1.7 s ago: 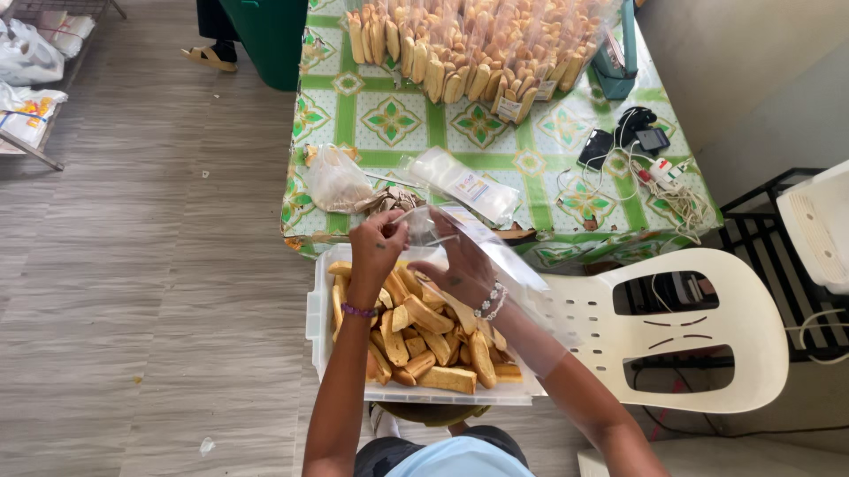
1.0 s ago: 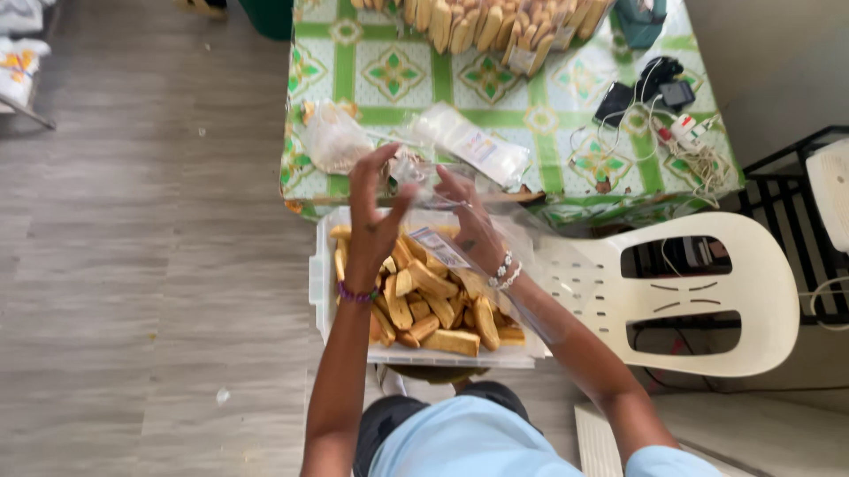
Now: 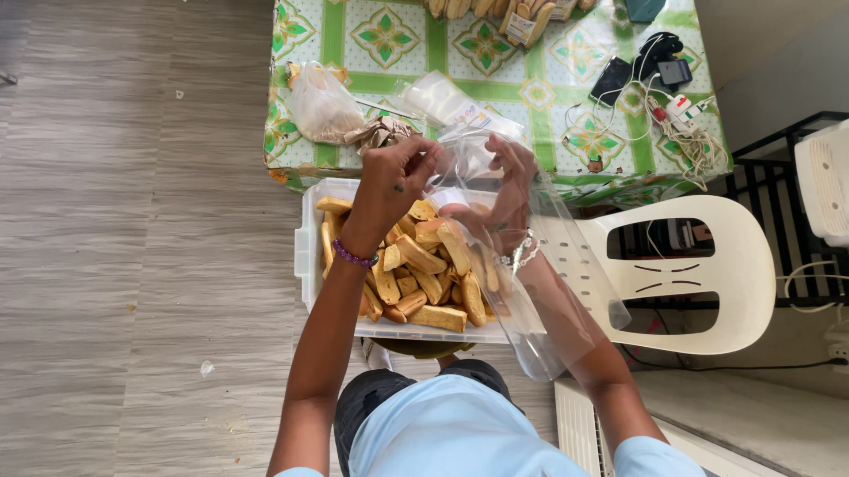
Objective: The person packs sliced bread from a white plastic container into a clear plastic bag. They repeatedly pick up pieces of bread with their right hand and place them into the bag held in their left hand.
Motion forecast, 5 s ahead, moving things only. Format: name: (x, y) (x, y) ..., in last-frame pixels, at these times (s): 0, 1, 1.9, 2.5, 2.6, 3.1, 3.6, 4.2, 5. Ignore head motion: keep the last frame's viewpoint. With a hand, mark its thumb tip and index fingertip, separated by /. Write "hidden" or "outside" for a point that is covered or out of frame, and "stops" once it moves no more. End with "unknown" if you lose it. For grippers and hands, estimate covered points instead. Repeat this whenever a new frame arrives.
clear plastic bag with label: (524, 249) (501, 217) (544, 236) (551, 245) (550, 236) (330, 173) (325, 186) (346, 189) (338, 211)
brown-crusted bread slice: hidden hidden hidden hidden hidden (428, 213) (412, 233) (406, 239) (474, 175)
left hand: (438, 153)/(437, 149) (401, 141)/(406, 101) (459, 174)/(472, 120) (488, 204)/(509, 146) (488, 191)/(500, 140) (246, 200)/(267, 165) (249, 223)/(270, 188) (265, 222)/(285, 190) (246, 241)/(265, 205)
right hand: (434, 216)/(493, 140) (442, 203)/(495, 127) (452, 215)/(513, 149) (506, 182)/(505, 156) (501, 176)/(496, 151) (506, 172)/(502, 165) (423, 260)/(427, 242) (415, 232)/(426, 227) (519, 200)/(521, 183)

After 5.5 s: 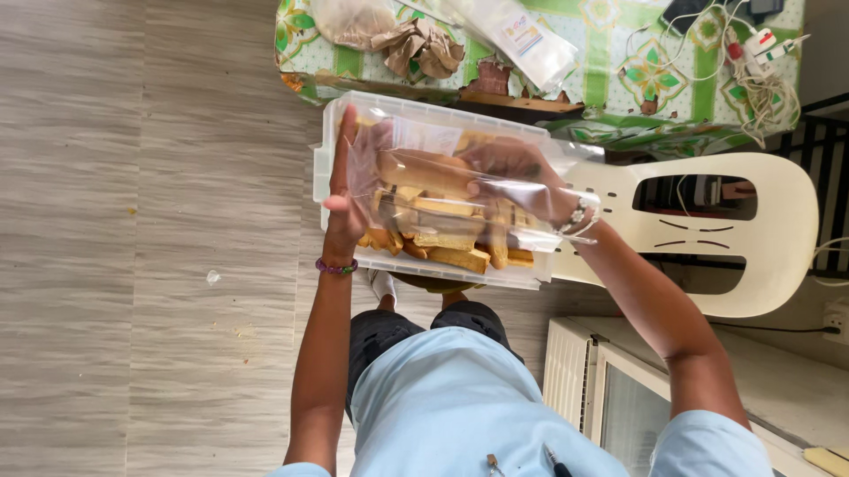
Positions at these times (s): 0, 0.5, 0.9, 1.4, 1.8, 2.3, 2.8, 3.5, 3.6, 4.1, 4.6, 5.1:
clear plastic bag with label: (467, 183) (458, 158) (359, 134) (327, 135) (328, 135) (348, 134) (355, 137) (359, 132) (367, 133) (387, 147) (453, 169) (395, 149)
brown-crusted bread slice: (427, 172) (422, 148) (352, 126) (319, 137) (320, 136) (339, 131) (343, 133) (344, 131) (349, 131) (361, 153) (414, 160) (371, 142)
golden bread slice: hidden hidden hidden hidden hidden hidden hidden (469, 105) (478, 122) (567, 83) (431, 198) (385, 175)
left hand: (329, 202)/(344, 114) (343, 156)/(410, 135) (293, 170)/(363, 113) (261, 184)/(316, 129) (248, 196)/(324, 130) (262, 184)/(361, 140) (267, 183)/(368, 142) (269, 180)/(374, 142) (271, 181)/(378, 141) (289, 177)/(378, 149) (435, 220)/(412, 160) (293, 171)/(364, 134)
right hand: (470, 196)/(462, 171) (469, 153)/(457, 120) unknown

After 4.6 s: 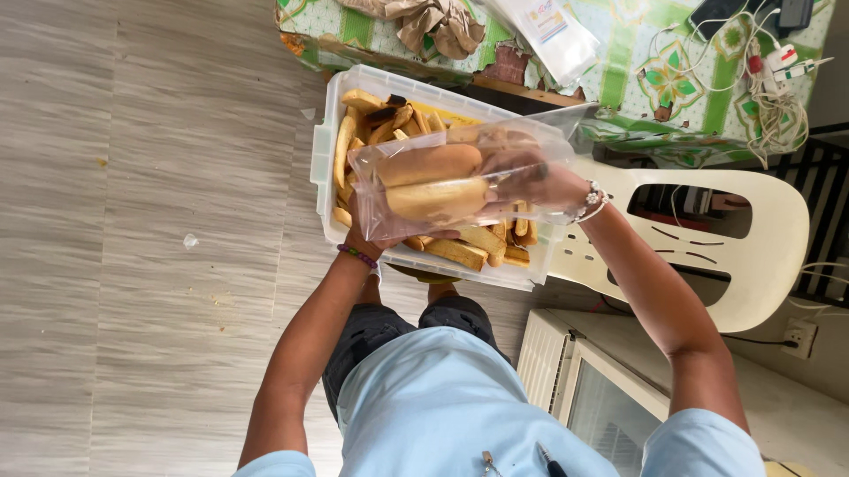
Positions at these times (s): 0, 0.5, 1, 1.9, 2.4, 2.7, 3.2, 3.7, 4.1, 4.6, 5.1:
clear plastic bag with label: (464, 172) (402, 142) (392, 140) (443, 179) (415, 169) (383, 159) (359, 162) (365, 158) (369, 155) (380, 158) (404, 183)
brown-crusted bread slice: (427, 164) (377, 134) (367, 140) (397, 163) (381, 149) (350, 145) (328, 151) (330, 143) (337, 141) (347, 145) (374, 157)
golden bread slice: (436, 199) (389, 169) (380, 171) (405, 194) (388, 180) (361, 174) (342, 180) (344, 174) (349, 171) (356, 174) (378, 189)
narrow golden bread slice: hidden hidden (479, 192) (441, 220) (389, 217) (367, 212) (351, 218) (354, 210) (357, 209) (363, 211) (375, 226)
handful of toasted bread slices: hidden hidden hidden hidden hidden hidden hidden hidden hidden (446, 211) (568, 192)
left hand: (441, 226)/(420, 156) (289, 157)/(370, 121) (281, 161)/(371, 127) (343, 176)/(362, 153) (299, 179)/(340, 153) (264, 180)/(314, 142) (245, 193)/(292, 148) (248, 189)/(287, 141) (252, 178)/(297, 139) (261, 176)/(315, 141) (286, 173)/(348, 150)
right hand: (492, 196)/(477, 184) (519, 147)/(512, 132) (482, 212)/(485, 180) (499, 224)/(466, 202) (547, 141)/(544, 136) (478, 239)/(487, 224) (479, 221)/(472, 205) (418, 202)/(426, 189) (423, 210)/(431, 184) (442, 227)/(442, 207) (585, 228)/(588, 199)

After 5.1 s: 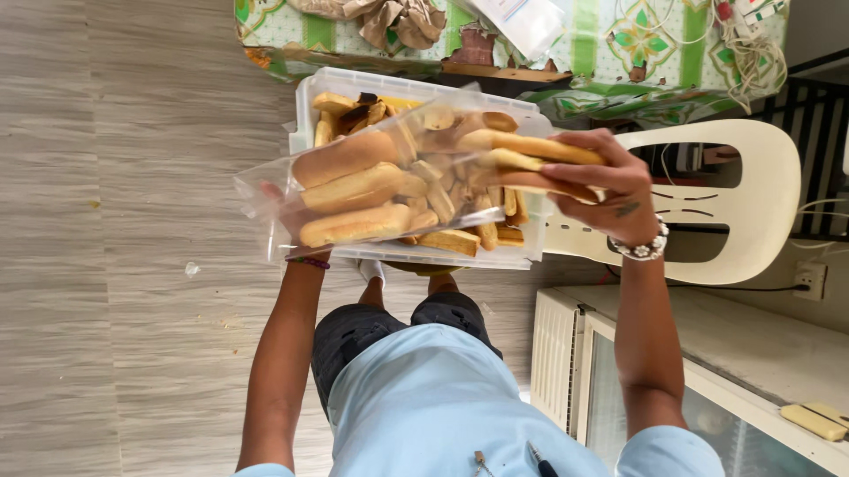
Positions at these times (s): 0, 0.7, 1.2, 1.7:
clear plastic bag with label: (378, 179) (460, 234) stops
handful of toasted bread slices: (533, 164) (423, 229) (420, 222) (413, 223)
left hand: (258, 184)/(317, 153) (337, 165)/(420, 158) (337, 164)/(422, 158) (329, 163)/(427, 157)
right hand: (556, 198)/(553, 168) (471, 262)/(434, 225) (482, 289)/(440, 226) (478, 248)/(451, 245)

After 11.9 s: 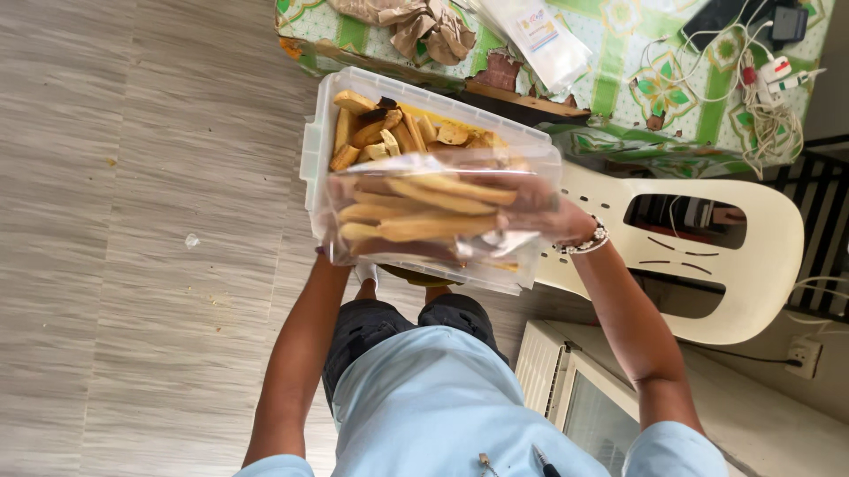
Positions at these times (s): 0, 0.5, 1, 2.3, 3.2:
stack of toasted bread slices: (440, 207) (417, 211) (427, 215) hidden hidden
right hand: (500, 223)/(477, 174) (483, 224)/(486, 188) (490, 243)/(483, 230) (506, 196)/(518, 172) (448, 203)/(456, 200)

